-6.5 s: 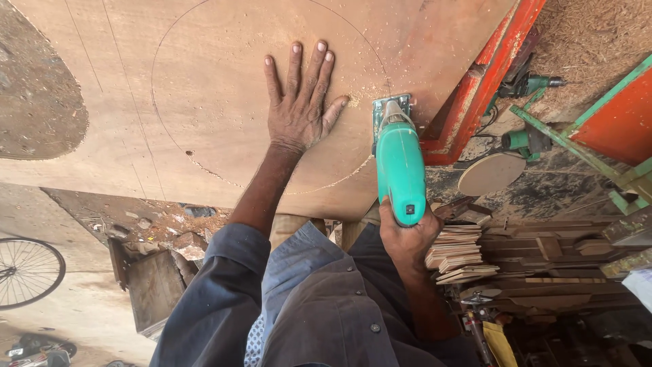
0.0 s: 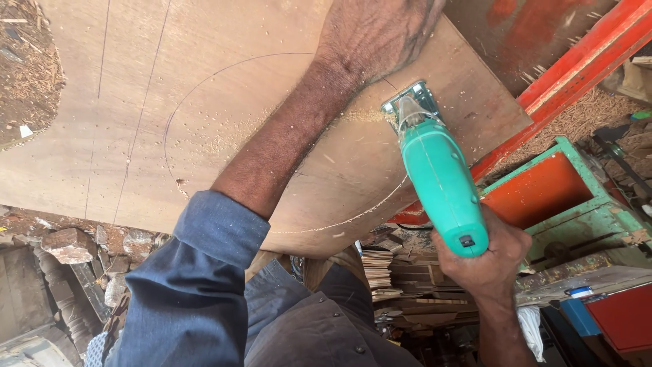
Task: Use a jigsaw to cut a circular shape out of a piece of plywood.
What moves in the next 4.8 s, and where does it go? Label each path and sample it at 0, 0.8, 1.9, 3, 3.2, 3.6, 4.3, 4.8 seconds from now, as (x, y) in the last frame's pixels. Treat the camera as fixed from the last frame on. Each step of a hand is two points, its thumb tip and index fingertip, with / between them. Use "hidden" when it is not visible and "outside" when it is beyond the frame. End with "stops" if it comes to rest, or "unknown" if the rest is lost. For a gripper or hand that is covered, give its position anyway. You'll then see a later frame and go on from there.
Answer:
teal electric jigsaw: (440, 175) (434, 163) (463, 136) (450, 199) stops
plywood sheet with marked circle: (244, 117) (244, 117) (244, 117) (268, 133) (278, 145) (290, 150) (298, 192) (298, 192)
left hand: (425, 9)/outside outside unknown
right hand: (440, 221)/(458, 224) (436, 208)/(453, 211) (474, 185)/(491, 176) (502, 159)/(507, 155) (494, 187)/(501, 179) (482, 202)/(487, 191) (440, 289)/(419, 266) (505, 266)/(518, 258)

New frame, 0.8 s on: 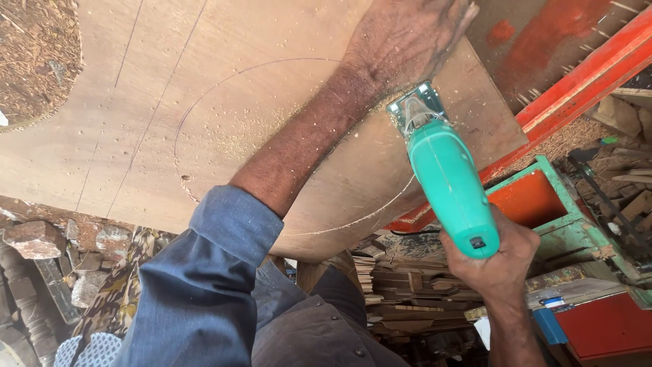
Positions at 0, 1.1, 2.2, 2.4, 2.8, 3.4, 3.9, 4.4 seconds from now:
teal electric jigsaw: (446, 175) (482, 153) (452, 211) stops
plywood sheet with marked circle: (250, 117) (250, 117) (281, 135) (289, 148) (302, 153) (303, 195) stops
right hand: (449, 220)/(466, 224) (489, 200)/(505, 192) (506, 175)/(510, 171) (496, 201)/(502, 194) (481, 215)/(486, 205) (437, 297)/(416, 274) (496, 277)/(508, 270) (529, 283)/(530, 273)

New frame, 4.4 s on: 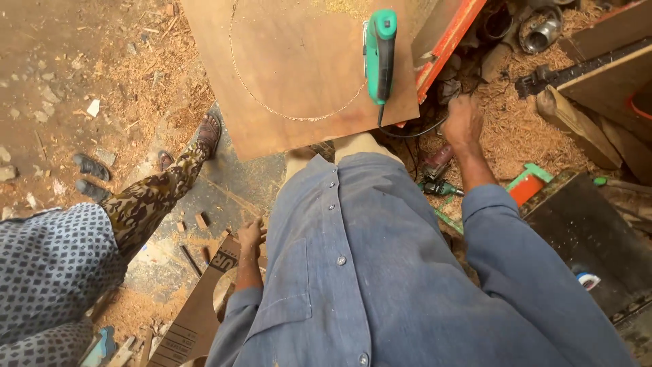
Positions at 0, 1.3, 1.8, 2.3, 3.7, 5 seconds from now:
teal electric jigsaw: (380, 56) (372, 72) (373, 79) (375, 81) (376, 67) (375, 57)
left hand: (260, 216)/(260, 219) (340, 27)/(338, 11) unknown
right hand: (454, 121)/(452, 109) (358, 60)/(372, 64) (359, 67)/(370, 69) (364, 70)/(372, 69) (365, 56)/(371, 51) (365, 46)/(371, 43)

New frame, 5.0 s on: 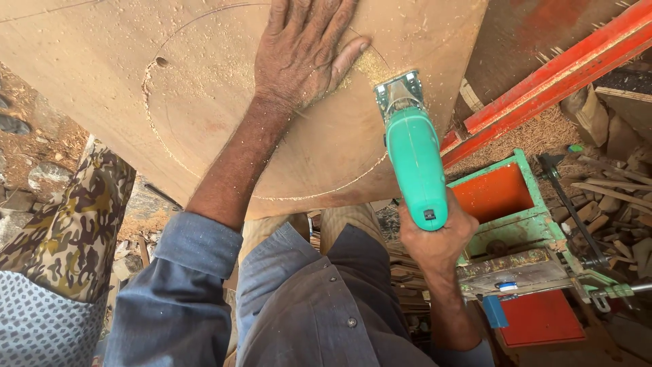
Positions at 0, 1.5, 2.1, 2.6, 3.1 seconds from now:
teal electric jigsaw: (415, 158) (414, 140) (413, 133) (415, 126) (416, 125)
left hand: (361, 42)/outside (356, 39)/outside (350, 27)/outside (344, 33)/outside outside
right hand: (408, 196)/(419, 196) (408, 182)/(424, 176) (412, 176)/(428, 177) (415, 169)/(430, 160) (421, 169)/(432, 165)

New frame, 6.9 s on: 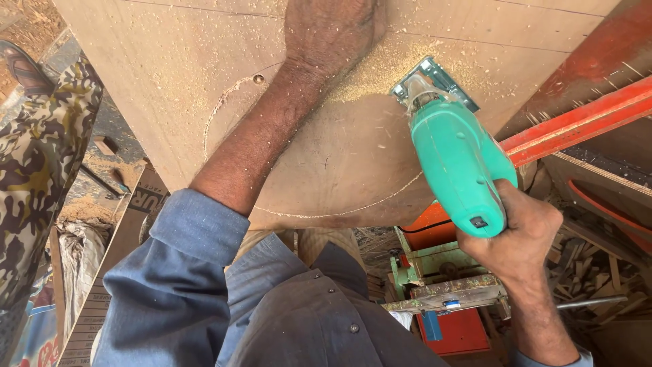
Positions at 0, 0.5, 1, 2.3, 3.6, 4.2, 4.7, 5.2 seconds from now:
teal electric jigsaw: (455, 155) (452, 150) (453, 147) (455, 135) (450, 122) (445, 120) (439, 116) (437, 113)
right hand: (469, 195)/(484, 204) (471, 192)/(484, 205) (471, 185)/(486, 200) (473, 177)/(491, 175) (472, 165)/(495, 163) (471, 164)/(486, 155) (463, 159)/(477, 148) (460, 160)/(479, 150)

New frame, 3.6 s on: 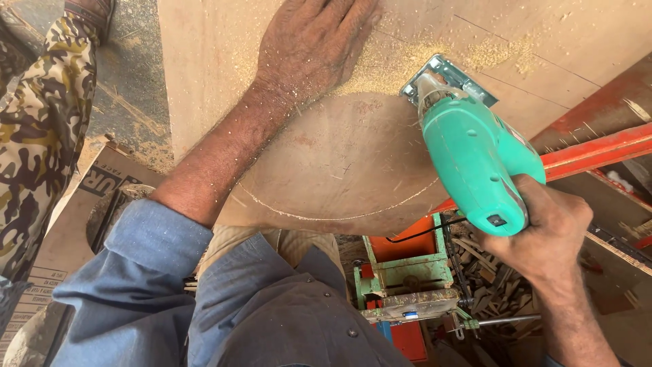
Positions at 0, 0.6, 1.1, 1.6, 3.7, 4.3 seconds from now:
teal electric jigsaw: (473, 153) (471, 151) (469, 147) (468, 144) (472, 136) (469, 135)
right hand: (489, 195)/(509, 196) (490, 194)/(504, 188) (487, 189)/(500, 181) (484, 190)/(502, 183) (500, 186)/(520, 170) (495, 192)/(516, 178)

